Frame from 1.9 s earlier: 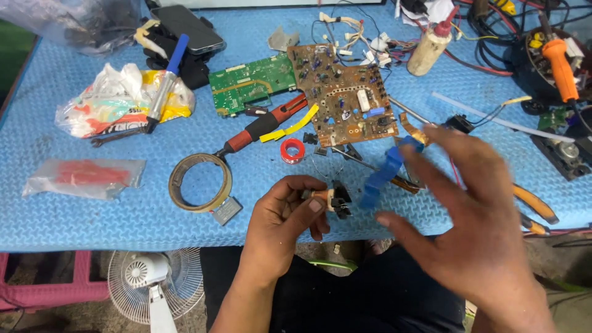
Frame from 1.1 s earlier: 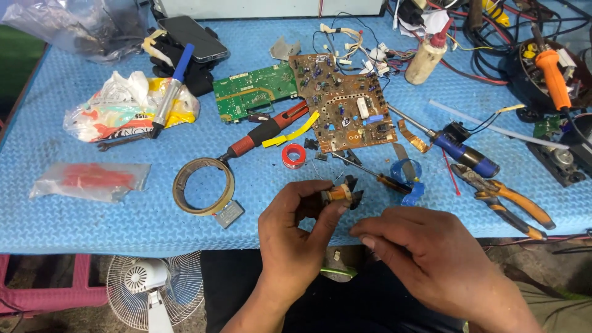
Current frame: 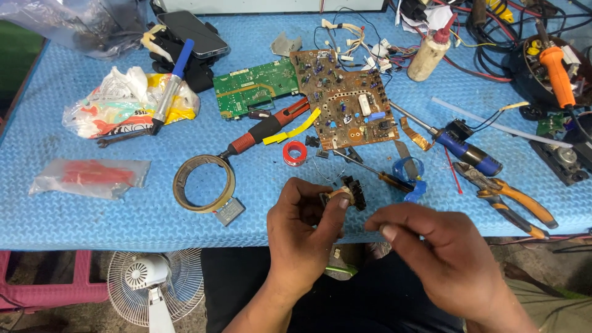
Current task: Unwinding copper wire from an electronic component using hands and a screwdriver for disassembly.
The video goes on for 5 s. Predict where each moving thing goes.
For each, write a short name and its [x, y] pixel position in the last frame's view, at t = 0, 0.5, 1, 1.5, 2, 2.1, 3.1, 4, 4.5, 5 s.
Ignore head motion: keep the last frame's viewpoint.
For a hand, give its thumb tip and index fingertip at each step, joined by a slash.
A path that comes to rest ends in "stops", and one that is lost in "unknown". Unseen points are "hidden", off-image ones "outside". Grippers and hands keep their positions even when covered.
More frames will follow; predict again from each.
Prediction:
small transformer bobbin with copper winding: [345, 195] [329, 179] [321, 167] [323, 170] [320, 170] [319, 169] [317, 170] [313, 169] [320, 171] [322, 168]
flat metal cutter blade: [403, 153] [403, 153] [403, 153] [403, 153] [404, 157] [401, 150] [336, 189] [322, 179] [333, 180] [381, 177]
left hand: [342, 204]/[330, 201] [320, 188]/[319, 177] [313, 177]/[315, 151] [316, 178]/[313, 159] [309, 176]/[312, 148] [309, 176]/[312, 146] [311, 176]/[310, 152] [308, 178]/[304, 160] [316, 181]/[309, 163] [314, 177]/[313, 154]
right hand: [387, 233]/[369, 228] [421, 204]/[404, 191] [431, 181]/[427, 169] [419, 159]/[416, 148] [413, 165]/[411, 152] [415, 160]/[406, 150] [351, 204]/[356, 180] [335, 195]/[331, 178] [344, 198]/[339, 184] [392, 197]/[395, 174]

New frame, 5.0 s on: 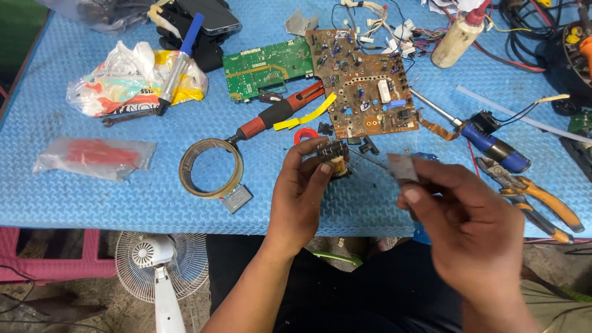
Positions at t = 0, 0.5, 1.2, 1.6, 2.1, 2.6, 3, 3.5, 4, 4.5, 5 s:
small transformer bobbin with copper winding: [335, 158] [336, 164] [337, 165] [345, 170] [341, 168] [337, 167] stops
flat metal cutter blade: [403, 171] [371, 165] [363, 180] hidden hidden hidden [376, 163] [354, 170] [345, 168] [351, 174] [353, 174]
left hand: [326, 167]/[326, 143] [327, 168]/[334, 140] [333, 171]/[339, 151] [336, 174]/[341, 153] [333, 172]/[337, 146] [331, 173]/[335, 144] [331, 172]/[335, 144] [330, 173]/[325, 153] stops
right hand: [410, 192]/[415, 167] [373, 185]/[367, 167] [359, 166]/[348, 161] [366, 155]/[361, 148] [373, 156]/[373, 145] [413, 168]/[427, 140] [396, 179]/[377, 157] [362, 186]/[360, 167] [353, 188]/[353, 166] [354, 189]/[353, 159] [357, 192]/[356, 160]

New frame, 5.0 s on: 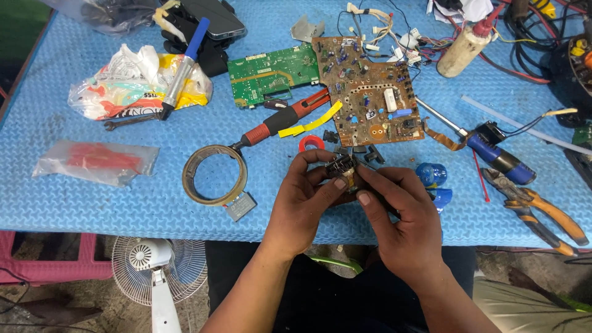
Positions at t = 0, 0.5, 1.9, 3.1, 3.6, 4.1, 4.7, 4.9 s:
small transformer bobbin with copper winding: [344, 172] [347, 175] [351, 181] [347, 177] [355, 181] [348, 173] stops
flat metal cutter blade: [361, 184] [366, 181] hidden [379, 174] [374, 183] [369, 191] [363, 182] [362, 181]
left hand: [339, 182]/[333, 158] [342, 186]/[336, 162] [357, 196]/[351, 162] [338, 184]/[336, 149] [348, 195]/[348, 168] [349, 195]/[336, 173] stops
right hand: [364, 202]/[363, 169] [379, 192]/[367, 171] [375, 179]/[371, 181] [395, 186]/[377, 171] [369, 199]/[373, 174] [376, 197]/[380, 185] [371, 195]/[372, 193] [370, 199]/[370, 191]

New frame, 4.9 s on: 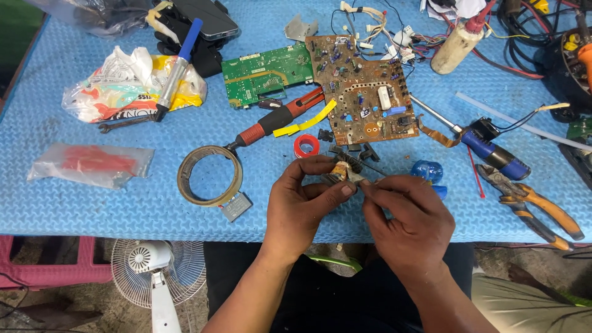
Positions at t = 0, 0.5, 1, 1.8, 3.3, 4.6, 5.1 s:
small transformer bobbin with copper winding: [342, 170] [338, 166] [338, 165] [334, 163] [356, 187] [361, 221] [352, 181]
flat metal cutter blade: [357, 179] [354, 175] [353, 176] [344, 169] [376, 196] hidden hidden
thin cream insulation tape strip: [344, 166] [342, 167] [342, 164] [340, 164] [369, 190] [372, 174] [424, 164]
left hand: [346, 193]/[330, 171] [342, 187]/[326, 168] [343, 189]/[327, 169] [340, 180]/[323, 171] [358, 200]/[356, 169] [342, 221]/[343, 227] [338, 196]/[343, 183]
right hand: [366, 197]/[366, 189] [357, 192]/[360, 185] [362, 193]/[362, 187] [349, 180]/[356, 170] [378, 202]/[372, 182] [390, 175]/[389, 157] [441, 153]/[438, 142]

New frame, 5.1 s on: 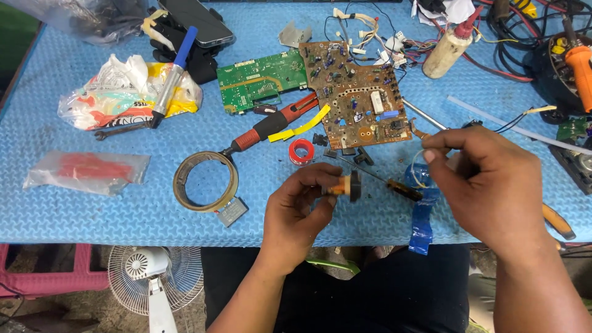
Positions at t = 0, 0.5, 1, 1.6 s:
small transformer bobbin with copper winding: [344, 186] [346, 170] stops
thin cream insulation tape strip: [414, 167] [396, 170] hidden hidden
left hand: [331, 200]/[335, 187] [333, 188]/[330, 170] [331, 192]/[327, 172] [338, 196]/[330, 177]
right hand: [430, 157]/[427, 147] [403, 162]/[407, 140] [363, 185]/[355, 152] [357, 179]/[366, 169]

